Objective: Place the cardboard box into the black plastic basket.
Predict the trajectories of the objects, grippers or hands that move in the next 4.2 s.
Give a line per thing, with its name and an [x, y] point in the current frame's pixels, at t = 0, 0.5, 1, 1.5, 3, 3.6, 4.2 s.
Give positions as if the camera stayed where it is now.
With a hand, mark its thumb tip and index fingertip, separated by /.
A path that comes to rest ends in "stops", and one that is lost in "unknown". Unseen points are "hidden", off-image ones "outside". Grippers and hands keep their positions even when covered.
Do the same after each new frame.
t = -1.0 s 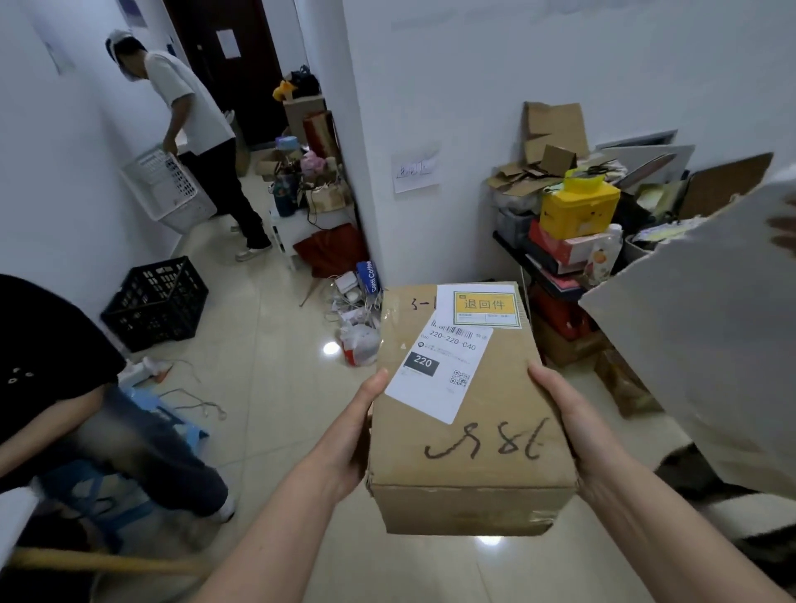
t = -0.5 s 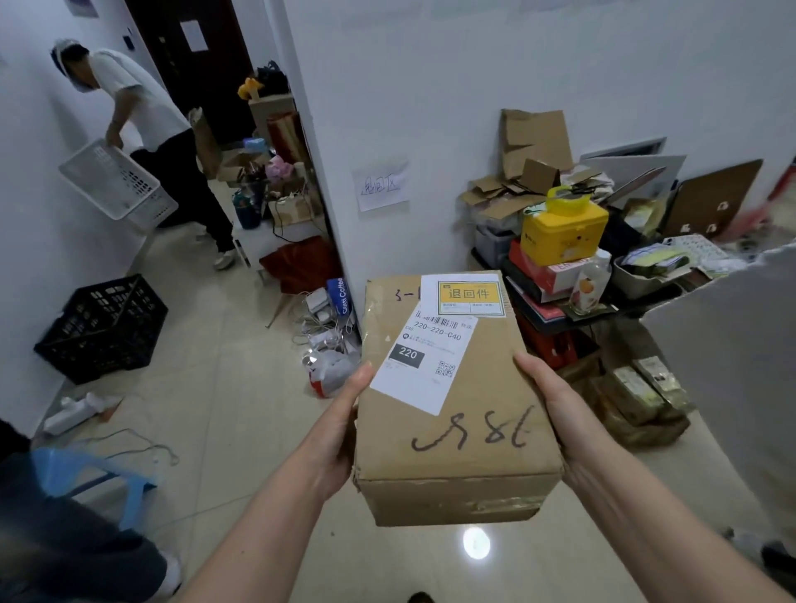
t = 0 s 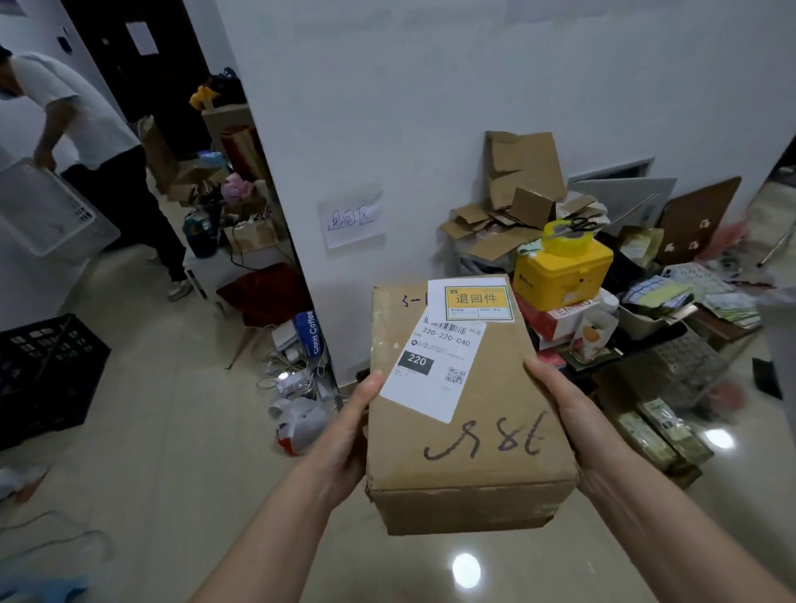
brown cardboard box with labels: [465, 400] [449, 309] [420, 297] [420, 346] [425, 385] [437, 375] [412, 389]
left hand: [386, 377]/[408, 385] [401, 303]/[411, 307] [390, 301]/[395, 302] [398, 352]/[398, 351] [419, 401]/[401, 389] [431, 382]/[414, 376] [403, 400]/[387, 395]
right hand: [523, 360]/[498, 375] [481, 287]/[472, 294] [443, 286]/[439, 284] [437, 336]/[434, 331] [440, 381]/[439, 372] [453, 371]/[454, 364] [432, 387]/[426, 378]

